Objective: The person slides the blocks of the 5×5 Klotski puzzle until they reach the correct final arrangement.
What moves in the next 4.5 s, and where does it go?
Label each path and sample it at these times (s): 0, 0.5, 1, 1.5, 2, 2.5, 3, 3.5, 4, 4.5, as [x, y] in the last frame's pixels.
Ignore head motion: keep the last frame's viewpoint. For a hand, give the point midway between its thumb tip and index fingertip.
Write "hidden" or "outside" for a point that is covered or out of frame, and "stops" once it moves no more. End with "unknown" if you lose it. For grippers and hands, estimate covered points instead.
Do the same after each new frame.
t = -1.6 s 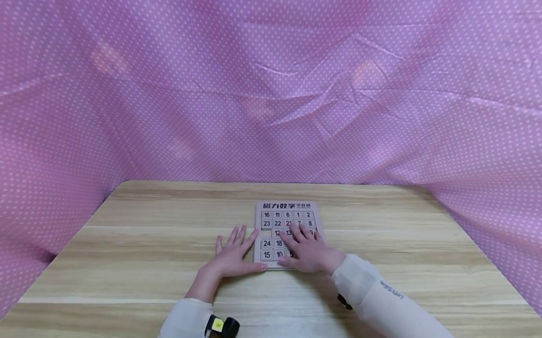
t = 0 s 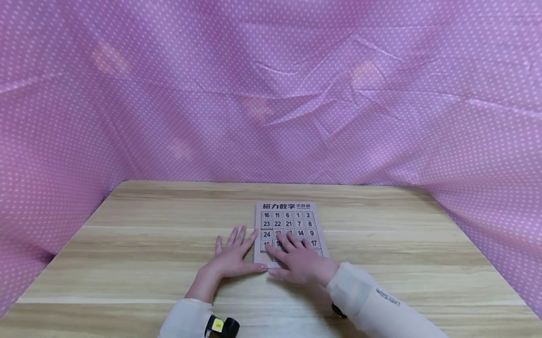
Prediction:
right hand: [263, 257] [260, 253] [261, 236] unknown

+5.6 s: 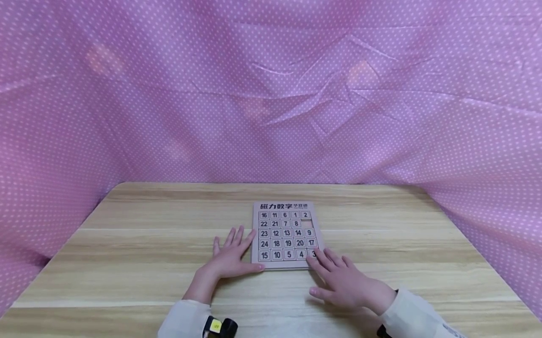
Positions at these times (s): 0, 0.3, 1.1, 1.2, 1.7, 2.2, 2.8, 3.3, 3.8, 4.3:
number tile 15: [264, 255] [264, 255] [264, 255] [264, 255] hidden hidden hidden [276, 254] stops
right hand: [304, 272] [302, 270] [299, 258] [293, 259] unknown

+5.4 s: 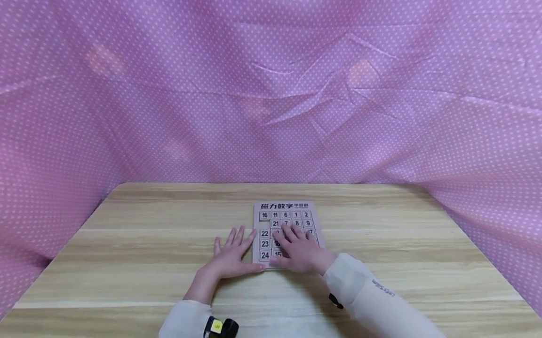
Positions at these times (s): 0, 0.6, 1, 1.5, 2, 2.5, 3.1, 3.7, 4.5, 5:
number tile 9: [308, 223] hidden hidden hidden [296, 222] stops
number tile 21: [275, 223] [275, 223] [272, 223] [268, 223] [263, 222] stops
number tile 7: [286, 223] [286, 223] [283, 223] [279, 222] [274, 222] stops
number tile 8: [297, 223] [297, 223] [294, 223] [290, 222] [285, 222] stops

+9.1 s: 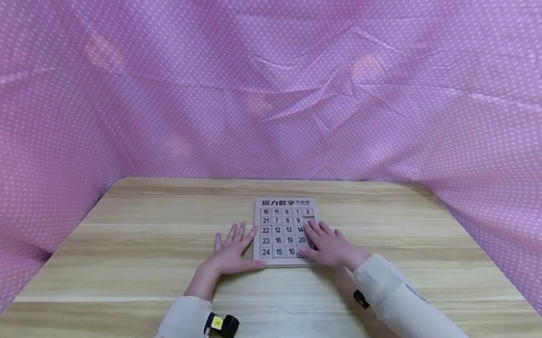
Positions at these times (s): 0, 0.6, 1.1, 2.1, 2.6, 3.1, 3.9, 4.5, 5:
number tile 24: [266, 253] [266, 253] [266, 253] [266, 253] [269, 252] [273, 252] [278, 252] hidden hidden

